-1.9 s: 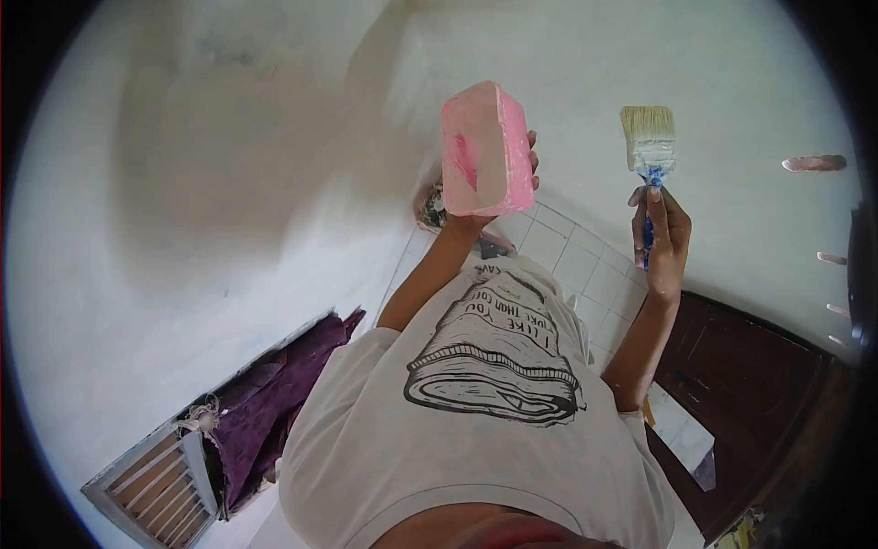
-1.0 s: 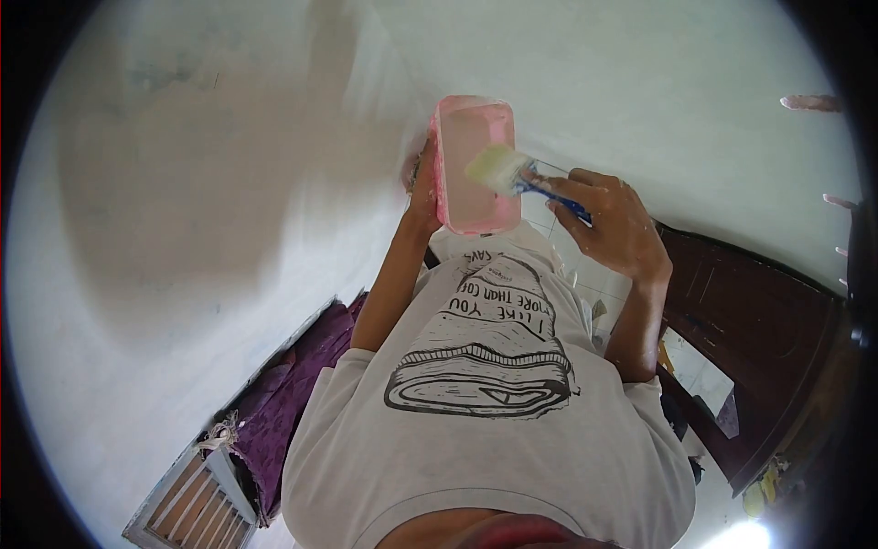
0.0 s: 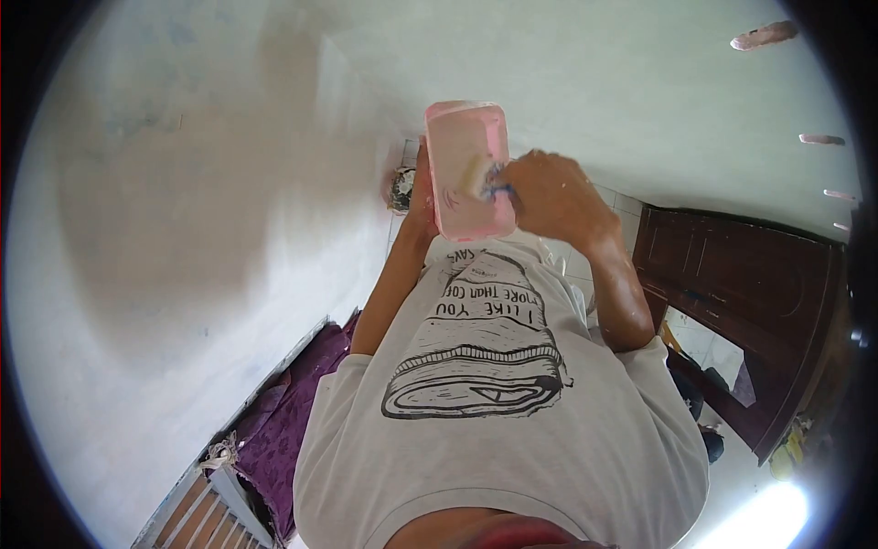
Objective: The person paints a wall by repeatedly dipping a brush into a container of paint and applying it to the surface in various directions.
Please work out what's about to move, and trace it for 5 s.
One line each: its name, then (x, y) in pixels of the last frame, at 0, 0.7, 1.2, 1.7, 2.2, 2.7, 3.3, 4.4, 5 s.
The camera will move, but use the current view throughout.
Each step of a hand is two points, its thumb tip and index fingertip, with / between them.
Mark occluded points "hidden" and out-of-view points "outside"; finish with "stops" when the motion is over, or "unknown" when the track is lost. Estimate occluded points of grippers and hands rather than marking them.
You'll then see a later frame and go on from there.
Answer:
pink plastic paint container: (468, 170) (471, 178) (467, 188) (472, 196) (451, 172) (432, 165) (443, 160) (468, 156) (465, 152)
blue-handled paintbrush: (494, 184) (494, 197) (480, 184) (472, 177) (449, 189) (461, 186) (445, 167) (479, 144) (472, 166)
left hand: (424, 137)/(477, 129) (434, 149)/(479, 136) (428, 152)/(476, 143) (436, 160)/(471, 152) (426, 169)/(434, 135) (393, 143)/(424, 124) (403, 136)/(442, 122) (422, 124)/(465, 112) (423, 124)/(463, 110)
right hand: (518, 193)/(502, 185) (517, 199)/(508, 187) (511, 199)/(495, 193) (501, 190)/(498, 186) (480, 194)/(473, 189) (474, 186)/(473, 181) (472, 183)/(469, 178) (513, 162)/(500, 152) (501, 172)/(488, 166)

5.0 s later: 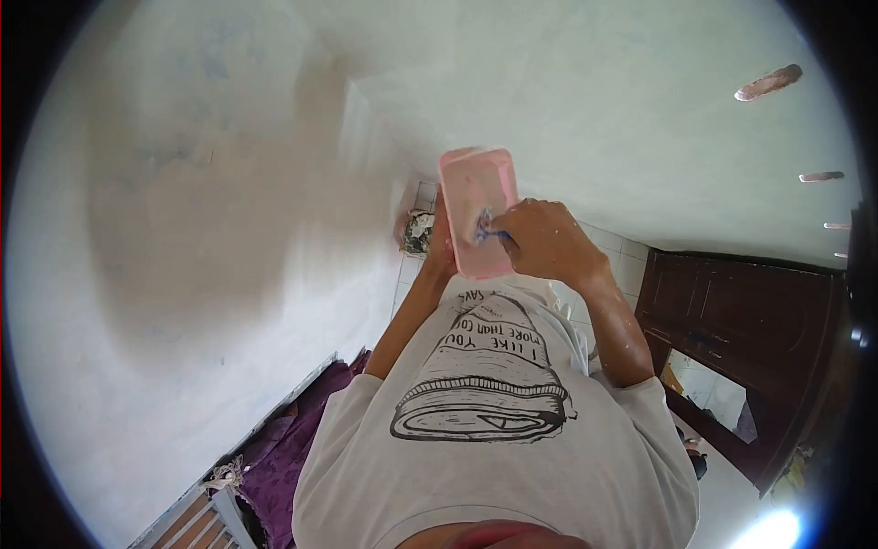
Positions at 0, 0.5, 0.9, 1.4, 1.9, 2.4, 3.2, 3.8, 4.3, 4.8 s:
pink plastic paint container: (479, 213) (475, 220) (472, 220) (464, 215) (450, 214) (442, 213) (442, 220) (445, 217) (465, 224) (458, 221)
blue-handled paintbrush: (486, 229) (494, 230) (494, 219) (467, 206) (472, 253) (472, 224) (476, 248) (482, 231) (474, 253) (460, 256)
left hand: (442, 185)/(479, 172) (432, 192)/(473, 179) (430, 190)/(469, 179) (427, 189)/(458, 176) (411, 195)/(445, 181) (395, 199)/(437, 180) (394, 209)/(441, 186) (397, 205)/(431, 184) (426, 197)/(456, 195) (419, 203)/(447, 193)
right hand: (512, 236)/(500, 229) (516, 239)/(506, 234) (520, 229)/(512, 222) (495, 224)/(482, 218) (495, 257)/(480, 249) (503, 240)/(494, 234) (497, 252)/(486, 244) (510, 243)/(501, 224) (508, 262)/(490, 245) (493, 264)/(475, 247)

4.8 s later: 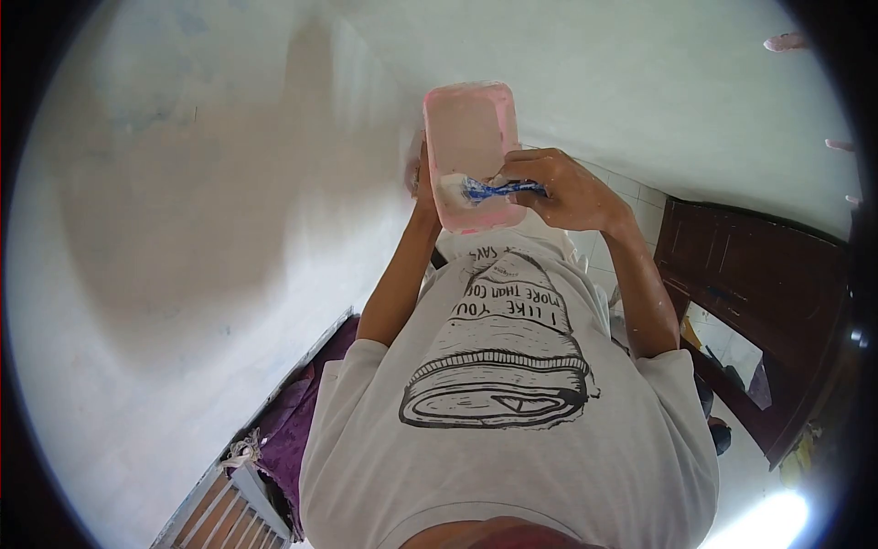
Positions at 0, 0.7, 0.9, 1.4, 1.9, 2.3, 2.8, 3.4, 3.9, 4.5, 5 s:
pink plastic paint container: (472, 156) (455, 157) (469, 166) (478, 159) (463, 151) (459, 143) (446, 144) (461, 153) (458, 148) (451, 140) (459, 146)
blue-handled paintbrush: (477, 191) (502, 196) (499, 200) (483, 187) (470, 178) (472, 182) (497, 153) (487, 176) (468, 174) (466, 159) (499, 167)
left hand: (427, 138)/(457, 127) (408, 136)/(450, 119) (418, 135)/(457, 124) (427, 125)/(476, 119) (403, 132)/(463, 114) (403, 131)/(449, 109) (385, 132)/(430, 108) (399, 123)/(453, 110) (399, 132)/(441, 115) (393, 131)/(430, 107) (394, 129)/(439, 108)
right hand: (515, 199)/(493, 181) (537, 199)/(550, 198) (533, 202)/(539, 193) (525, 192)/(506, 181) (519, 190)/(488, 176) (516, 199)/(493, 183) (535, 171)/(513, 150) (526, 181)/(514, 165) (511, 184)/(491, 170) (508, 172)/(493, 155) (533, 174)/(523, 157)

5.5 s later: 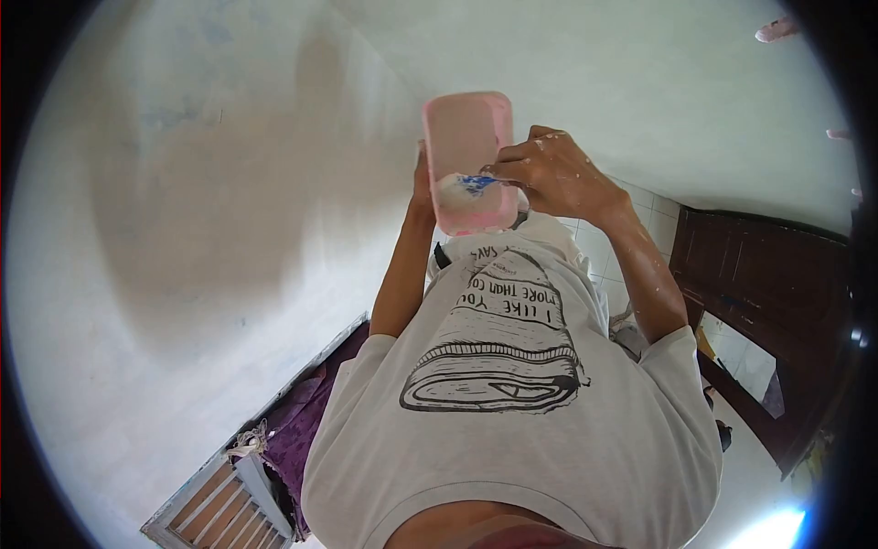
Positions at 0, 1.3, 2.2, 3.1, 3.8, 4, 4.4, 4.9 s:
pink plastic paint container: (469, 162) (472, 160) (460, 158) (473, 164) (453, 154) (462, 151) (477, 145) (479, 140)
blue-handled paintbrush: (476, 183) (499, 179) (495, 181) (483, 187) (527, 136) (609, 81) hidden hidden
left hand: (422, 137)/(464, 127) (416, 145)/(459, 123) (400, 138)/(452, 116) (420, 143)/(466, 126) (415, 137)/(448, 110) (421, 134)/(457, 119) (431, 119)/(476, 113) (432, 121)/(472, 104)
right hand: (511, 188)/(490, 173) (535, 187)/(524, 175) (537, 174)/(526, 168) (516, 184)/(511, 173) (549, 157)/(549, 142) (624, 112)/(623, 95) unknown

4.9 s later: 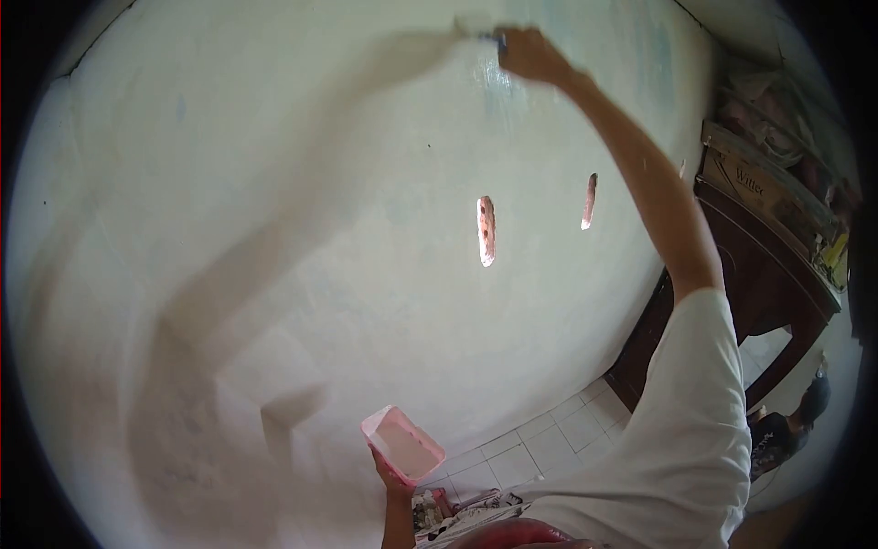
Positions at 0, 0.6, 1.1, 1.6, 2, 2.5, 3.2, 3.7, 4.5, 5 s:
pink plastic paint container: (402, 445) (406, 448) (401, 451) (398, 450) (400, 449) (401, 451) (399, 452) (385, 445) (367, 440) (368, 441)
blue-handled paintbrush: (488, 36) (487, 6) (480, 190) (469, 305) (465, 124) (454, 293) (449, 306) (451, 344) (450, 349) (413, 239)
left hand: (369, 445)/(387, 426) (371, 447)/(392, 429) (369, 451)/(390, 434) (363, 450)/(382, 430) (364, 452)/(382, 433) (366, 451)/(386, 434) (369, 456)/(387, 437) (357, 452)/(368, 432) (337, 446)/(351, 426) (338, 441)/(355, 424)
right hand: (501, 47)/(493, 35) (507, 5)/outside (491, 194)/(486, 190) (481, 316)/(475, 303) (461, 140)/(461, 130) (462, 303)/(455, 291) (460, 315)/(455, 310) (456, 351)/(450, 340) (453, 351)/(450, 339) (419, 255)/(420, 249)

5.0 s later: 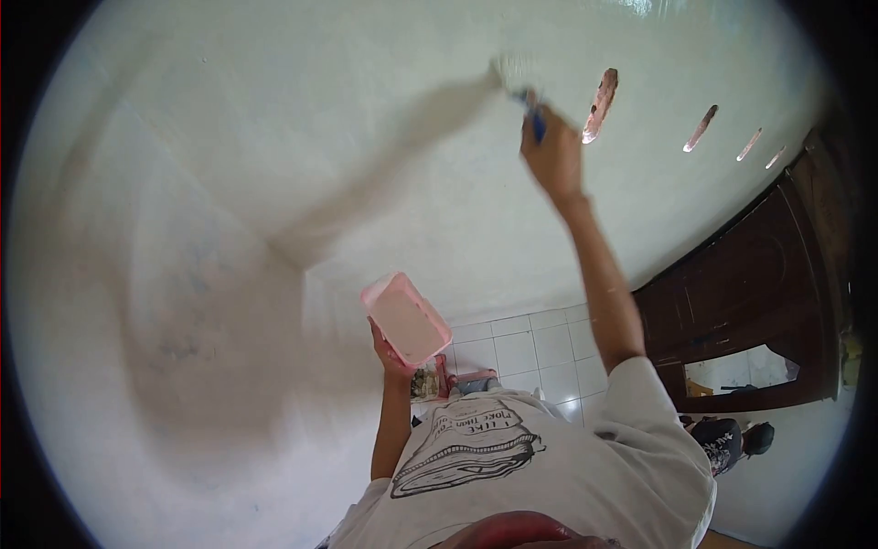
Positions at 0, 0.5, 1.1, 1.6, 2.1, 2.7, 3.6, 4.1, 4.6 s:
pink plastic paint container: (405, 320) (409, 320) (418, 311) (439, 307) (452, 312) (459, 327) (435, 326) (400, 335) (388, 339)
blue-handled paintbrush: (525, 96) (551, 120) (540, 215) (562, 152) (615, 89) (592, 129) (600, 1) (482, 250) (478, 82)
left hand: (370, 317)/(393, 297) (381, 329)/(392, 300) (385, 309)/(408, 288) (402, 303)/(427, 284) (418, 306)/(440, 287) (425, 325)/(446, 302) (398, 328)/(417, 302) (367, 335)/(390, 316) (354, 339)/(375, 317)
right hand: (530, 117)/(532, 110) (555, 135)/(559, 131) (546, 223)/(542, 212) (562, 170)/(564, 162) (625, 112)/(618, 99) (602, 135)/(597, 136) (607, 20)/(605, 2) (484, 254)/(480, 242) (482, 105)/(485, 81)

